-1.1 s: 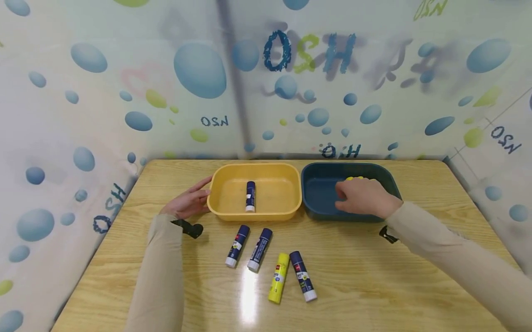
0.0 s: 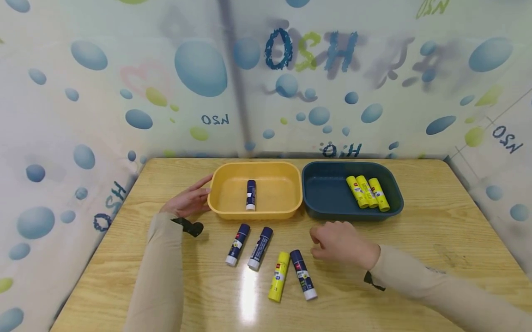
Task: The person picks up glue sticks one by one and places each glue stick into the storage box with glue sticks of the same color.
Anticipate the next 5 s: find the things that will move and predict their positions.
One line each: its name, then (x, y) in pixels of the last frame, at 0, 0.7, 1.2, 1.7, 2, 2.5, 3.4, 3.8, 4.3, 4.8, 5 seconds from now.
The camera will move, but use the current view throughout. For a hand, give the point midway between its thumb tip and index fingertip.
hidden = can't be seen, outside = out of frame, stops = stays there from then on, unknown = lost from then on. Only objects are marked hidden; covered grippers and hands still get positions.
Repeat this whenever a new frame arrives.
dark blue glue stick: (303, 275) (303, 275) (304, 274) (305, 272) (308, 272) (310, 262) (311, 236) (312, 223) (305, 208) (298, 200) (294, 195)
right hand: (312, 249) (297, 267) (294, 266) (293, 263) (295, 262) (297, 253) (300, 229) (302, 216) (296, 202) (290, 194) (286, 190)

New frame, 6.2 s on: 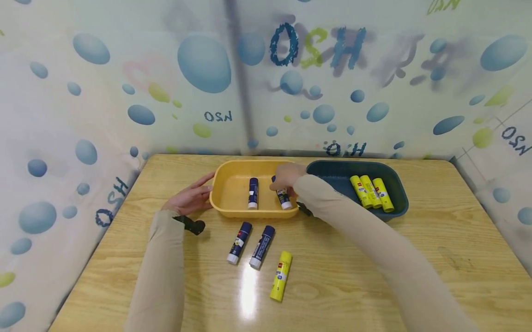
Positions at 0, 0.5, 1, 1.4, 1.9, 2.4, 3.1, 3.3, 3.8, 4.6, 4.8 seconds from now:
right hand: (273, 188) (272, 188) (272, 186) (271, 185) (270, 187) (271, 193) (272, 212) (272, 219) (275, 235) (278, 280) (277, 287)

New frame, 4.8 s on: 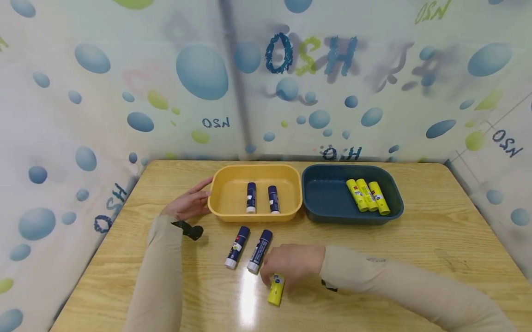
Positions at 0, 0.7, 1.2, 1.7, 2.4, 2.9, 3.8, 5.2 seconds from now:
yellow glue stick: (278, 284) (275, 289) (274, 292) (281, 291) (296, 282) (314, 271) (342, 231) (339, 204)
right hand: (274, 291) (272, 289) (268, 291) (276, 287) (289, 279) (308, 268) (336, 233) (335, 205)

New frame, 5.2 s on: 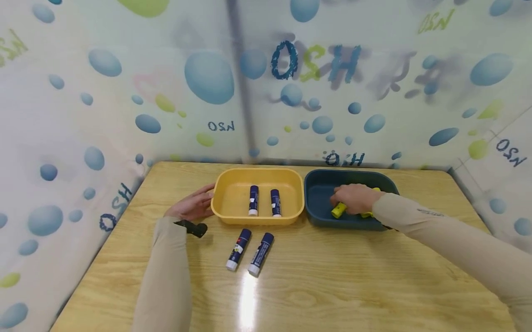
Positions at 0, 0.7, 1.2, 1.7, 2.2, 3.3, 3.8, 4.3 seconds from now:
right hand: (336, 210) (336, 208) (337, 202) (327, 202) (311, 212) (287, 238) (273, 249) (258, 254)

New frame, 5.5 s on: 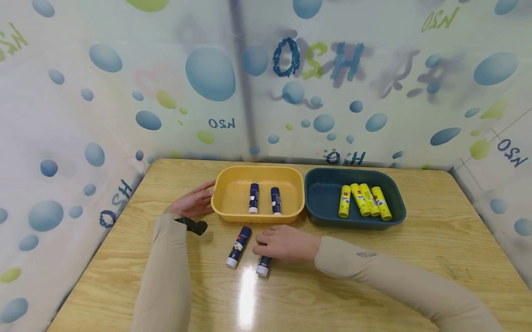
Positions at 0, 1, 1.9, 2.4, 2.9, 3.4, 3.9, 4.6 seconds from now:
dark blue glue stick: (265, 262) (270, 245) (278, 222) (277, 209) (271, 199) (268, 198) (267, 204) (269, 199)
right hand: (259, 255) (267, 238) (274, 218) (276, 203) (270, 191) (264, 191) (260, 199) (258, 198)

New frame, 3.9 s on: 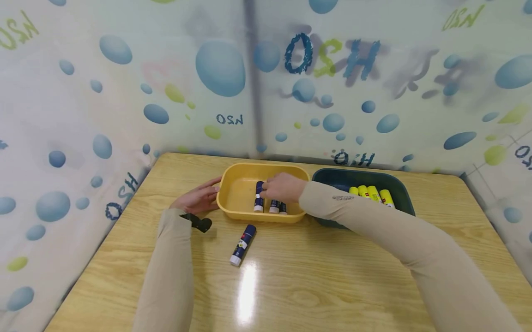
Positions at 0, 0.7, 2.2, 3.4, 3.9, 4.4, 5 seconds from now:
right hand: (266, 197) (264, 196) (241, 221) (252, 232) (241, 242) (237, 247) (243, 248)

